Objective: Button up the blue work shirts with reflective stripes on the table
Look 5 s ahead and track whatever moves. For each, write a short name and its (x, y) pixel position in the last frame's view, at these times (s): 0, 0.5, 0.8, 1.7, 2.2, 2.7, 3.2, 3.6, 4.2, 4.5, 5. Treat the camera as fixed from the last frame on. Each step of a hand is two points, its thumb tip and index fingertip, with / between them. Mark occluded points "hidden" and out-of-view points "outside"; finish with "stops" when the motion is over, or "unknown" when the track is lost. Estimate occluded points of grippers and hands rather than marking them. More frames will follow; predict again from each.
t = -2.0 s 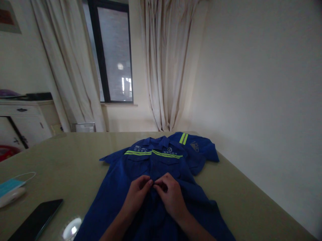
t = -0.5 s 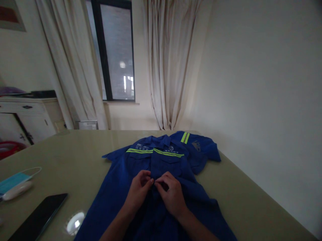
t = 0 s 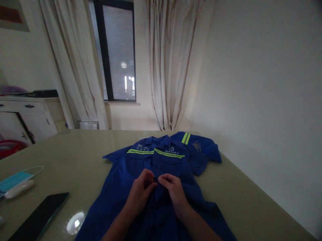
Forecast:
blue work shirt with reflective stripes: (155, 174) (156, 179) (156, 183) (159, 191) (161, 192) (160, 191) (161, 191) (161, 191) stops
left hand: (156, 183)/(154, 179) (145, 177)/(149, 174) (148, 198)/(148, 180) (151, 180)/(150, 181) (156, 185)/(157, 184) (158, 180)/(160, 182) (159, 181)/(160, 182) (158, 180)/(160, 182) (157, 178)/(161, 179) (156, 179)/(161, 180) (160, 177)/(160, 176)
right hand: (157, 178)/(157, 180) (168, 176)/(165, 172) (191, 215)/(190, 192) (166, 180)/(163, 172) (165, 173)/(165, 174) (163, 176)/(161, 177) (165, 176)/(164, 176) (162, 176)/(161, 180) (165, 177)/(162, 178) (164, 178)/(160, 177) (164, 179)/(160, 180)

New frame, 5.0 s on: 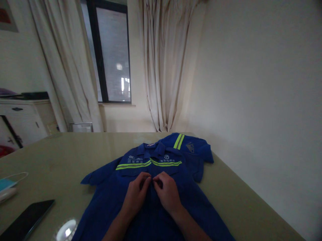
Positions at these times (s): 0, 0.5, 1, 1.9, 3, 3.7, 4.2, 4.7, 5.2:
blue work shirt with reflective stripes: (151, 191) (151, 192) (154, 194) (152, 213) (153, 190) (152, 187) (154, 193) (155, 198) (157, 200)
left hand: (151, 179)/(152, 178) (152, 183)/(151, 181) (149, 185)/(155, 182) (145, 211)/(146, 193) (145, 175)/(147, 178) (151, 172)/(152, 173) (149, 174)/(153, 171) (152, 173)/(153, 172) (153, 171)/(154, 170)
right hand: (156, 182)/(152, 183) (157, 182)/(153, 184) (155, 182)/(153, 182) (148, 189)/(146, 179) (156, 168)/(155, 172) (156, 171)/(156, 176) (159, 177)/(151, 166) (155, 173)/(156, 176) (159, 168)/(160, 172)

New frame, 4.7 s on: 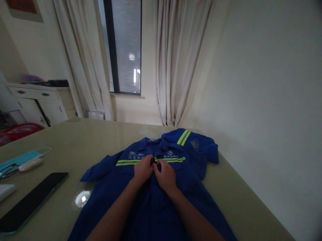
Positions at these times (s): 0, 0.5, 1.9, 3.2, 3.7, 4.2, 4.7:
right hand: (155, 165)/(156, 168) (160, 161)/(160, 165) (157, 163)/(156, 163) (156, 163)/(156, 162) (156, 165)/(154, 163) (155, 163)/(156, 163) (155, 159)/(157, 161)

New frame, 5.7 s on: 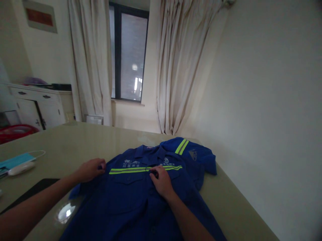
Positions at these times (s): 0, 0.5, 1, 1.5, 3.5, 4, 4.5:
blue work shirt with reflective stripes: (146, 195) (145, 191) (145, 190) (145, 192) (147, 186) (143, 187) (146, 192)
left hand: (105, 171)/(105, 168) (112, 155)/(108, 158) (117, 164)/(116, 162) (103, 159)/(102, 159) unknown
right hand: (152, 174)/(149, 170) (151, 173)/(151, 167) (149, 175)/(150, 166) (149, 174)/(150, 165) (165, 168)/(167, 159) (142, 176)/(149, 164) (149, 174)/(150, 167)

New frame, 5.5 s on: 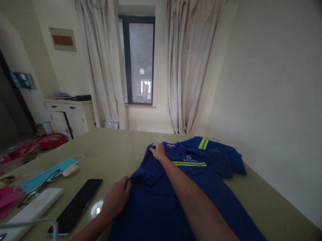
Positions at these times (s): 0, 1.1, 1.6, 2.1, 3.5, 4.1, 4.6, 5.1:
blue work shirt with reflective stripes: (174, 191) (177, 190) (181, 189) (177, 189) (174, 187) stops
left hand: (130, 180)/(130, 185) (166, 192)/(167, 178) (177, 202)/(181, 184) (161, 184)/(160, 171) (152, 182)/(152, 170) (152, 182)/(152, 171) (152, 182)/(152, 170) (152, 180)/(147, 167)

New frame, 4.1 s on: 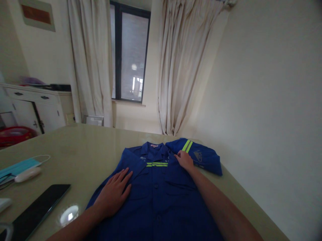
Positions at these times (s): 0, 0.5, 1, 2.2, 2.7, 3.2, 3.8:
blue work shirt with reflective stripes: (156, 188) (155, 187) (155, 189) (154, 201) (157, 204) (161, 208) (158, 183)
left hand: (131, 185)/(133, 172) (131, 184)/(133, 172) (131, 182)/(128, 168) unknown
right hand: (177, 156)/(178, 156) (176, 151)/(175, 150) (171, 168)/(174, 158) unknown

